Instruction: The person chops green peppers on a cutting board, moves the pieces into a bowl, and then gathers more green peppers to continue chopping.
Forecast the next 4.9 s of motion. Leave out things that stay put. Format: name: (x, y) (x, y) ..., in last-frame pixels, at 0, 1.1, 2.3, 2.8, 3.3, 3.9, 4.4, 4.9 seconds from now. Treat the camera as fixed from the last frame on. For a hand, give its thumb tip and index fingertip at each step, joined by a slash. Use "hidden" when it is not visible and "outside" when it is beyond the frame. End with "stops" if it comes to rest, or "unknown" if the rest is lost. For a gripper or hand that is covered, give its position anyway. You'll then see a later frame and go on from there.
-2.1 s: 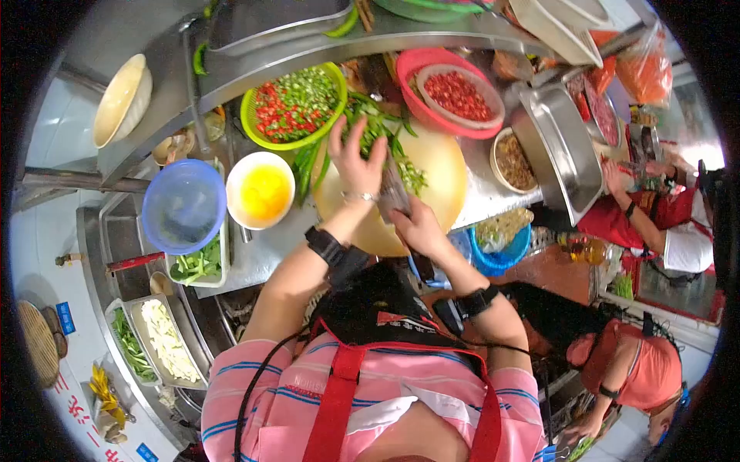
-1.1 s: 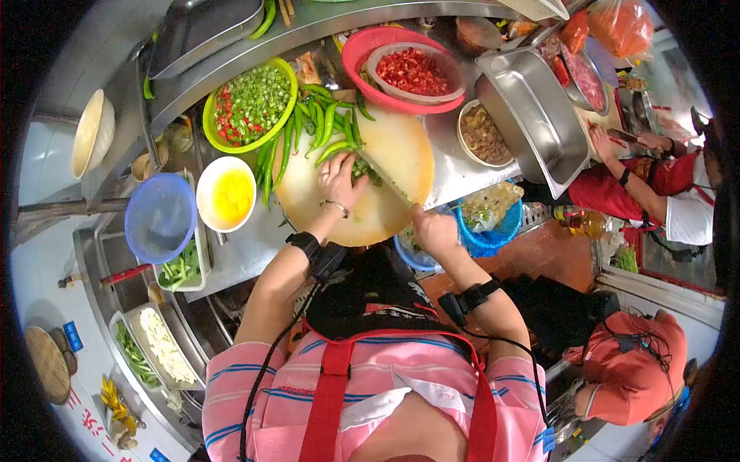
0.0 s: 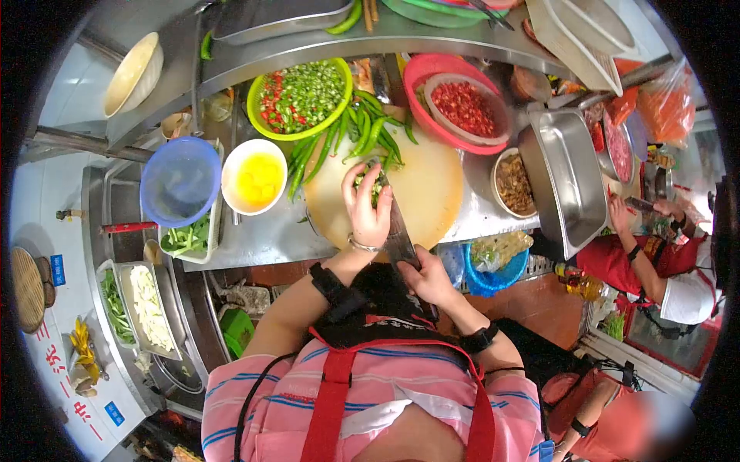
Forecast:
steel cleaver: (397, 231) (414, 230) (437, 211) (436, 212) (436, 212) (435, 210) (435, 211) (437, 218)
small bunch of green peppers: (372, 161) (387, 171) (376, 219) stops
bunch of long green peppers: (314, 156) (314, 156) (314, 156) (313, 146) (316, 164) (370, 207) (378, 212) (388, 217)
left hand: (387, 188)/(375, 167) (369, 172)/(373, 163) (360, 228)/(361, 223) (320, 166)/(309, 150) (317, 194)/(314, 192) (343, 217)/(334, 203) (351, 212)/(353, 217) (378, 235)/(385, 224)
right hand: (401, 264)/(403, 256) (433, 270)/(438, 267) (442, 254)/(449, 250) (443, 254)/(449, 251) (443, 255)/(448, 250) (443, 254)/(449, 248) (444, 254)/(449, 248) (444, 261)/(451, 259)

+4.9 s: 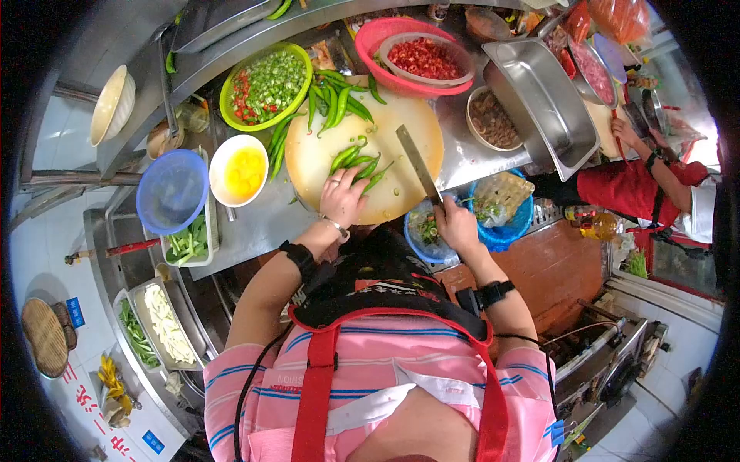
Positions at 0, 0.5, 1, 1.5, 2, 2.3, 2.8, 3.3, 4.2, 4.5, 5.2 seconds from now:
steel cleaver: (420, 167) (386, 191) (394, 176) (376, 167) (452, 175) (490, 188) (408, 204) (417, 178) stops
small bunch of green peppers: (346, 157) (346, 157) (344, 157) (353, 161) (329, 159) (329, 159) (329, 143) stops
bunch of long green peppers: (368, 173) (367, 179) (356, 192) (356, 192) (356, 192) (356, 192) (353, 159) (341, 165) stops
handful of green peppers: (277, 143) (277, 143) (277, 143) (277, 143) (277, 143) (277, 143) (277, 143) (280, 133) (275, 167) (276, 171) (276, 180)
green pepper stem trimmings: hidden hidden (388, 162) (388, 162) (391, 163) (447, 221) hidden hidden hidden hidden hidden
left hand: (363, 195)/(367, 181) (366, 194)/(368, 184) (350, 174)/(353, 164) (354, 176)/(356, 167) (370, 159)/(386, 147) (440, 217)/(452, 200) (343, 171)/(338, 145) (291, 148)/(274, 134) (289, 190)/(280, 187) (287, 195)/(269, 186) (289, 199)/(272, 196)
right hand: (437, 208)/(444, 205) (411, 227)/(419, 223) (416, 216)/(424, 213) (403, 204)/(405, 199) (457, 224)/(465, 223) (483, 229)/(488, 231) (439, 233)/(446, 231) (439, 215)/(446, 212) stops

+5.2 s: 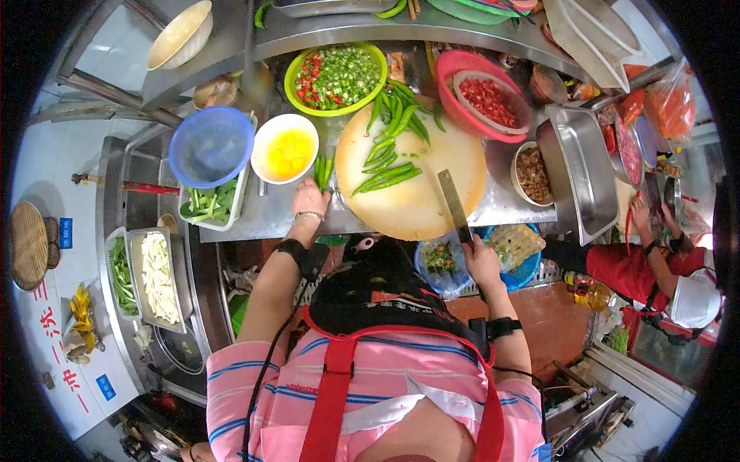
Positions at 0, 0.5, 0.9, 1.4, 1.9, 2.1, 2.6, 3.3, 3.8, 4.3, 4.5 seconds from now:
steel cleaver: (454, 208) (456, 206) (456, 206) (456, 206) (441, 219) (434, 212) (435, 207) (509, 223) (455, 218) (457, 217) (458, 212)
small bunch of green peppers: (380, 156) (380, 156) (384, 153) (392, 146) stops
bunch of long green peppers: (388, 178) (388, 178) (388, 178) (388, 178) (388, 178) (388, 178) (392, 173) (403, 159) stops
handful of green peppers: (323, 170) (395, 201) (410, 197) (410, 197) (420, 198) (423, 199) (422, 195) (426, 179) stops
few thick green peppers: hidden hidden hidden hidden hidden hidden hidden (397, 118) (389, 112) (412, 202) (407, 198)
green pepper stem ends: hidden hidden hidden hidden hidden (457, 201) (457, 201) (488, 245) hidden hidden hidden
left hand: (326, 192)/(310, 183) (376, 223)/(367, 207) (382, 173)/(368, 169) (413, 217)/(415, 222) (407, 206)/(410, 203) (406, 204)/(407, 203) (402, 205)/(405, 195) (470, 241)/(480, 234) (402, 135)/(385, 123) (394, 216)/(392, 196) (392, 212)/(386, 197)
right hand: (465, 245)/(472, 243) (465, 246)/(472, 243) (465, 247)/(470, 241) (465, 248)/(471, 244) (452, 261)/(459, 258) (442, 254)/(450, 252) (448, 247)/(454, 245) (501, 263)/(505, 267) (467, 256)/(473, 257) stops

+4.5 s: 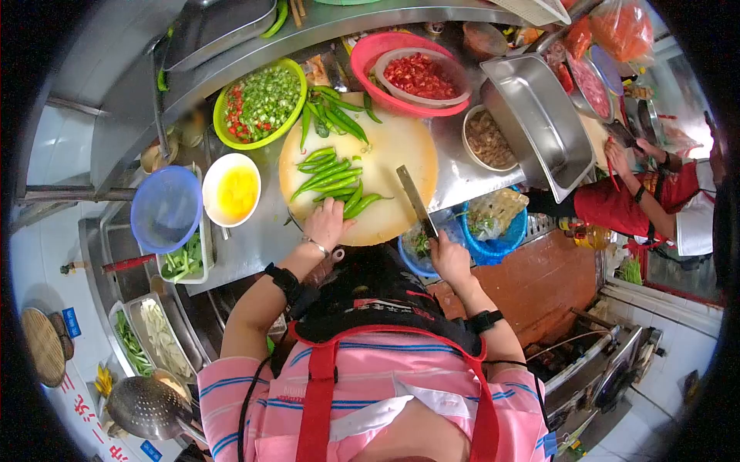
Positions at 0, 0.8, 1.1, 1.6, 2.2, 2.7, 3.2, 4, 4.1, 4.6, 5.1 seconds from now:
steel cleaver: (416, 202) (424, 204) (417, 213) (385, 205) (474, 205) (407, 214) (387, 219) (366, 212) (371, 214) (371, 199) (366, 202)
few thick green peppers: (360, 203) (375, 206) (375, 203) (370, 204) (339, 196) (339, 196) (341, 196) (341, 202) (343, 202) (342, 206) (341, 209)
green pepper stem tips: hidden hidden hidden (386, 190) (427, 238) hidden hidden hidden hidden hidden hidden
left hand: (349, 221)/(339, 208) (373, 231)/(371, 223) (367, 219)/(369, 212) (362, 219)/(363, 215) (421, 230)/(427, 223) (300, 212)/(294, 200) (317, 185)/(315, 181) (321, 210)/(324, 206) (321, 208)/(324, 204) (323, 203)/(328, 197) (324, 206)/(325, 204)
right hand: (432, 243)/(440, 239) (439, 244)/(445, 242) (437, 255)/(444, 253) (411, 241)/(418, 238) (474, 248)/(478, 250) (439, 242)/(447, 241) (425, 237)/(433, 234) (408, 221)/(416, 214) (410, 226)/(417, 220) (417, 205)/(426, 198) (409, 207)/(420, 199)

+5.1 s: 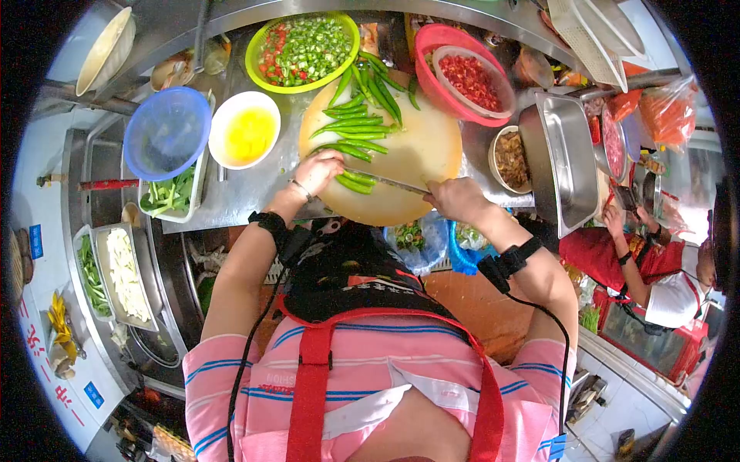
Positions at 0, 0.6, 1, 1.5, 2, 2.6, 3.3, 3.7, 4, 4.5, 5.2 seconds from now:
steel cleaver: (387, 182) (413, 188) (396, 170) (381, 167) (388, 185) (397, 167) (393, 177) (415, 160) (395, 158) (399, 169) (397, 143)
left hand: (339, 173)/(341, 172) (331, 162)/(334, 153) (332, 153)/(335, 147) (334, 152)/(338, 148) (331, 154)/(334, 152) (343, 150)/(347, 147) (342, 150)/(345, 149) (342, 137)/(349, 136) (342, 143)/(347, 141) (338, 143)/(344, 142) (344, 129)/(349, 127)
right hand: (429, 200)/(441, 196) (450, 214)/(459, 207) (422, 189)/(434, 186) (420, 194)/(430, 191) (417, 210)/(424, 206) (437, 192)/(447, 189) (422, 203)/(433, 200) (443, 184)/(453, 181) (431, 177)/(442, 172) (436, 196)/(444, 196) (436, 161)/(446, 159)

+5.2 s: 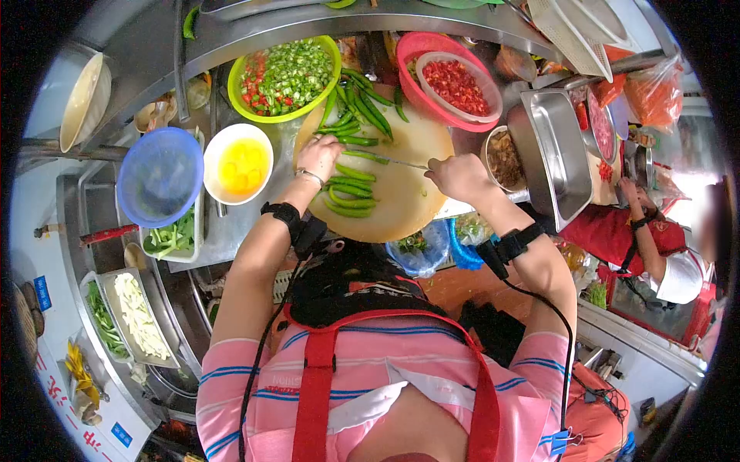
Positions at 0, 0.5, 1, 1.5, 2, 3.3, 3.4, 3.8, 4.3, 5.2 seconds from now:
steel cleaver: (391, 162) (412, 166) (424, 209) (392, 199) (381, 198) (366, 181) (369, 185) (370, 194) (380, 192) (374, 188)
left hand: (337, 151)/(341, 148) (331, 153)/(340, 149) (347, 216)/(370, 180) (360, 217)/(357, 188) (359, 217)/(354, 197) (355, 215)/(351, 197) (355, 216)/(352, 197) (349, 217)/(347, 202) (353, 209)/(353, 197) (353, 206)/(353, 196)
right hand: (432, 176)/(441, 172) (452, 185)/(460, 181) (435, 247)/(441, 247) (401, 243)/(407, 242) (398, 238)/(404, 239) (382, 222)/(391, 217) (387, 225)/(398, 222) (386, 228)/(390, 225) (397, 232)/(403, 224) (393, 228)/(400, 225)

